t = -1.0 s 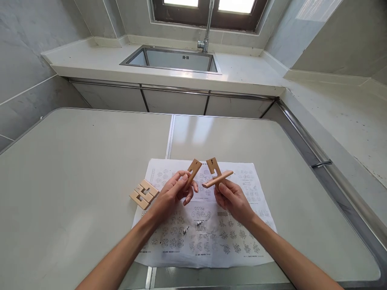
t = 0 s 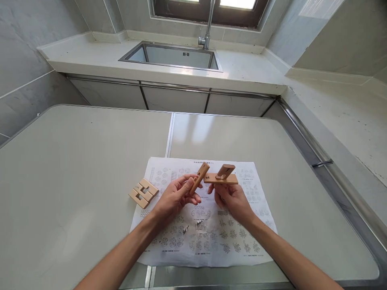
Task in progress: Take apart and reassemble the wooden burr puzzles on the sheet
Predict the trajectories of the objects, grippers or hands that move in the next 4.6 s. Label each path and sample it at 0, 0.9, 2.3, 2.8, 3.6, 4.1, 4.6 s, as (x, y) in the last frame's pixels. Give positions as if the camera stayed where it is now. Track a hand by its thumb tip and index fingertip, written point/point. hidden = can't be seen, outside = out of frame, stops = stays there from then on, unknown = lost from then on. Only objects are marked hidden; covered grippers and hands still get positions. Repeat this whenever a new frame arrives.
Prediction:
cross of two interlocked wooden puzzle pieces: (222, 177) (219, 184) (219, 186) (219, 188) (223, 193) (220, 185) (208, 180)
notched wooden puzzle piece: (200, 179) (197, 182) (200, 186) (199, 185) (207, 194) (209, 188) (211, 190)
left hand: (196, 179)/(199, 179) (197, 185)/(202, 190) (196, 189)/(205, 188) (197, 190)/(204, 185) (203, 198)/(207, 195) (207, 194)/(198, 184) (207, 195)/(202, 188)
right hand: (214, 183)/(211, 194) (210, 188)/(208, 197) (209, 190)/(209, 195) (209, 190)/(210, 196) (209, 195)/(210, 202) (208, 194)/(203, 198) (215, 197)/(211, 210)

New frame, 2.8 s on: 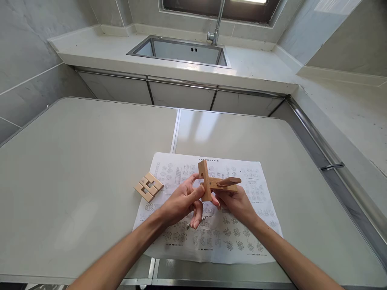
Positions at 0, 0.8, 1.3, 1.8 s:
cross of two interlocked wooden puzzle pieces: (224, 184) (228, 190) (226, 182) (213, 177)
notched wooden puzzle piece: (205, 180) (212, 190) (214, 185) (216, 187)
left hand: (203, 185)/(209, 181) (209, 194)/(212, 191) (213, 189)/(203, 179) (213, 191)/(208, 184)
right hand: (214, 187)/(215, 193) (214, 191)/(214, 199) (213, 190)/(207, 194) (220, 194)/(215, 206)

